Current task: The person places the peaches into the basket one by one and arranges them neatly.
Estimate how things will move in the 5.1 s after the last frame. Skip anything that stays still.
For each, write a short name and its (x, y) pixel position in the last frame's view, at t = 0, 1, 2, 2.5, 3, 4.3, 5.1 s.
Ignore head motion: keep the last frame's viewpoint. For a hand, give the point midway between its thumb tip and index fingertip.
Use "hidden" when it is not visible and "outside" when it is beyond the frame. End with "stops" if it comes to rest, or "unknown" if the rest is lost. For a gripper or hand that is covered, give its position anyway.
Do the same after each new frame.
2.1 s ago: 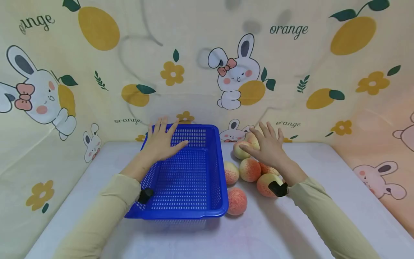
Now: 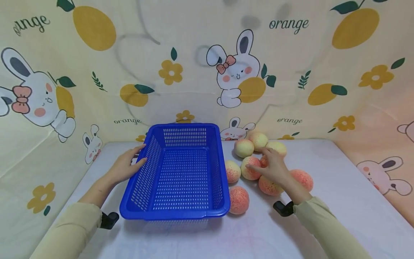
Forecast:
yellow and pink peach: (251, 168) (251, 168) (257, 153) (246, 144) (226, 133) (189, 135) (181, 139)
right hand: (256, 157) (252, 164) (261, 149) (250, 139) (231, 129) (192, 131) (184, 134)

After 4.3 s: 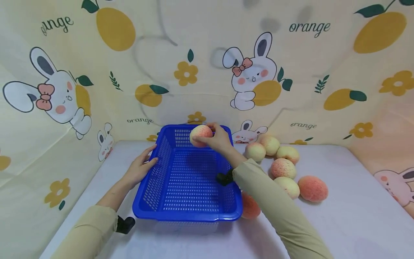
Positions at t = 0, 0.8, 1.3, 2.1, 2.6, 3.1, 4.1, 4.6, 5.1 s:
yellow and pink peach: (201, 136) (193, 140) (187, 146) (187, 153) stops
right hand: (204, 132) (196, 136) (190, 143) (194, 146) (196, 141) (205, 136) (232, 144) (241, 155) (244, 162)

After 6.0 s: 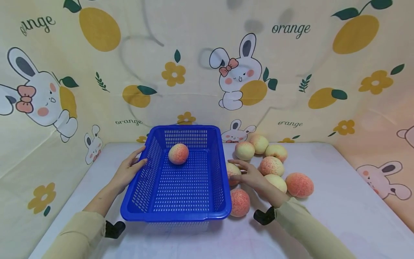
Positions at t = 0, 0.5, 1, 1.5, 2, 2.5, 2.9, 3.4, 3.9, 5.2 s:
speckled pink and yellow peach: (233, 174) (234, 174) (238, 168) (243, 161) (239, 154) (228, 144) (217, 137) (203, 138) (193, 140) (192, 148)

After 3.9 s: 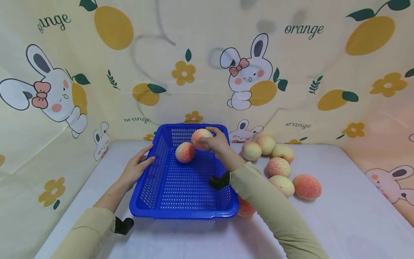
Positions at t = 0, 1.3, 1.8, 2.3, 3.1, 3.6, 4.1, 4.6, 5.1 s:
speckled pink and yellow peach: (202, 140) (199, 147) (206, 148) (209, 151) stops
right hand: (206, 134) (207, 146) (208, 141) (214, 140) (227, 144) (234, 151) (241, 160) (245, 174) (247, 184)

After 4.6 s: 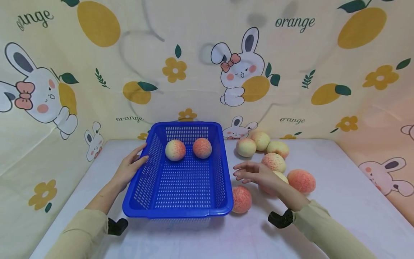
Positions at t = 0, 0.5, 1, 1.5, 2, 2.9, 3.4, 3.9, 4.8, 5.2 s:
reddish pink peach: (241, 200) (241, 200) (241, 200) (241, 199) (242, 180) (228, 149) (209, 140) (194, 143) (188, 151) (187, 154)
right hand: (239, 171) (241, 181) (241, 188) (244, 192) (249, 173) (236, 140) (217, 133) (201, 135) (192, 145) (191, 148)

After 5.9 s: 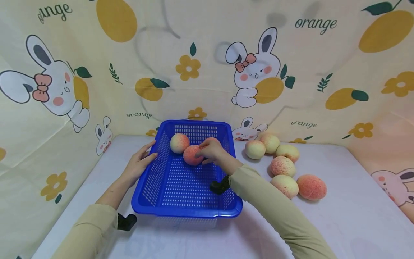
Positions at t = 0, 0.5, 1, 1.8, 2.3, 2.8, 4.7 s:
right hand: (201, 152) (206, 147) (222, 143) (239, 141) (246, 142) (253, 140) unknown

